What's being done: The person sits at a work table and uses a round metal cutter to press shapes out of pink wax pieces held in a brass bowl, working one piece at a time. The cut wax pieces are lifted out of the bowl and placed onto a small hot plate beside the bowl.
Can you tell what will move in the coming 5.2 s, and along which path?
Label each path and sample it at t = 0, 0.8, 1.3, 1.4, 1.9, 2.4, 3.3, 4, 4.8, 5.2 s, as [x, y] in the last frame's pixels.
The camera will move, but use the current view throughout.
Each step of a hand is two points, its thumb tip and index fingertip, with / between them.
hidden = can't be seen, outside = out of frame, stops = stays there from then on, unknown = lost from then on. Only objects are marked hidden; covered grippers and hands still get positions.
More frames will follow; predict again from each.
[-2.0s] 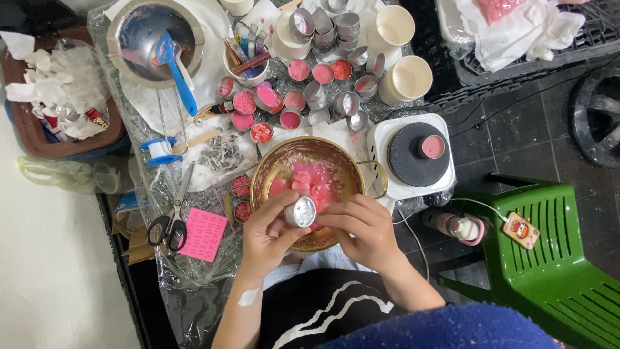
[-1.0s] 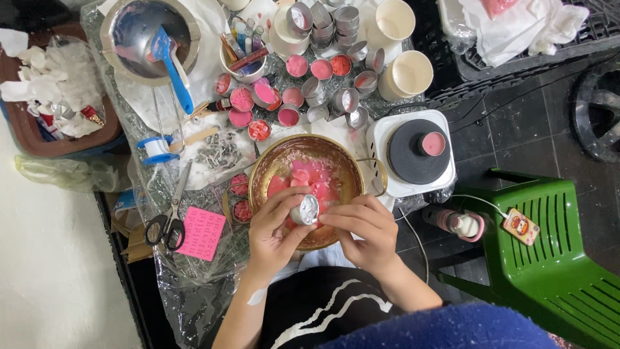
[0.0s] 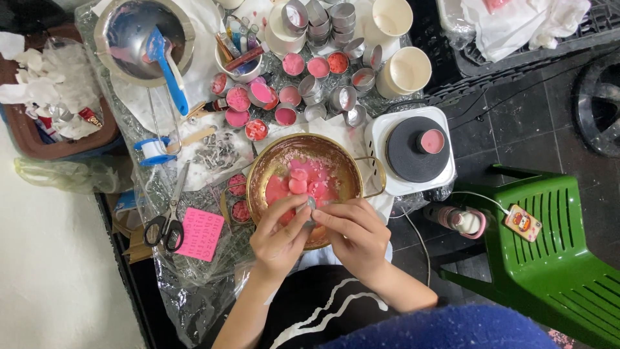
small round silver metal tin: [308, 211] [302, 212] [306, 215] [306, 214] [305, 215] [307, 215] [306, 219] [306, 220] [300, 218] [296, 217]
left hand: [311, 219]/[310, 207] [311, 224]/[297, 199] [315, 226]/[302, 203] [315, 229]/[300, 200] [318, 227]/[302, 201] [317, 228]/[303, 204] [315, 231]/[306, 206] [317, 235]/[306, 208] [306, 236]/[289, 197] [299, 233]/[288, 200]
right hand: [325, 221]/[315, 212] [323, 223]/[314, 216] [324, 219]/[321, 212] [327, 218]/[322, 212] [328, 220]/[320, 214] [325, 219]/[324, 214] [321, 224]/[319, 221] [323, 224]/[317, 220] [335, 219]/[332, 213] [320, 202]/[342, 201]

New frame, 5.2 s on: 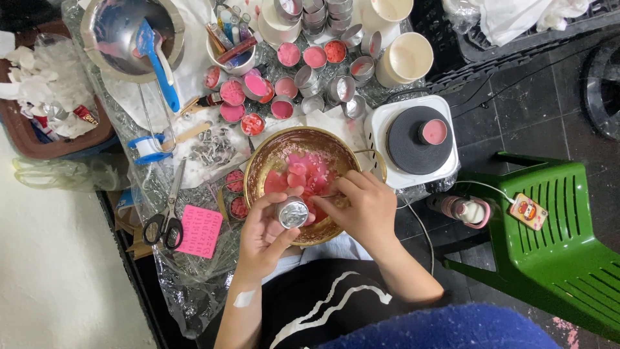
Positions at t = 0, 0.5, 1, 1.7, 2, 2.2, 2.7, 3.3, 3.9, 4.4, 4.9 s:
small round silver metal tin: [293, 213] [294, 214] [297, 215] [297, 206] [291, 205] [294, 206] [300, 206] [313, 208] [310, 207] [312, 212] [322, 218]
left hand: [297, 229]/[284, 196] [298, 224]/[287, 195] [296, 224]/[296, 203] [294, 215]/[289, 192] [290, 212]/[288, 191] [293, 214]/[290, 192] [300, 213]/[297, 192] [318, 227]/[304, 194] [317, 224]/[303, 195] [319, 230]/[306, 195] [327, 237]/[319, 210]
right hand: [318, 197]/[341, 195] [326, 200]/[326, 190] [320, 223]/[320, 206] [323, 220]/[319, 202] [331, 203]/[325, 200] [313, 218]/[315, 200] [313, 224]/[320, 201] [326, 213]/[325, 196] [348, 189]/[331, 186] [325, 223]/[327, 220] [335, 202]/[335, 198]

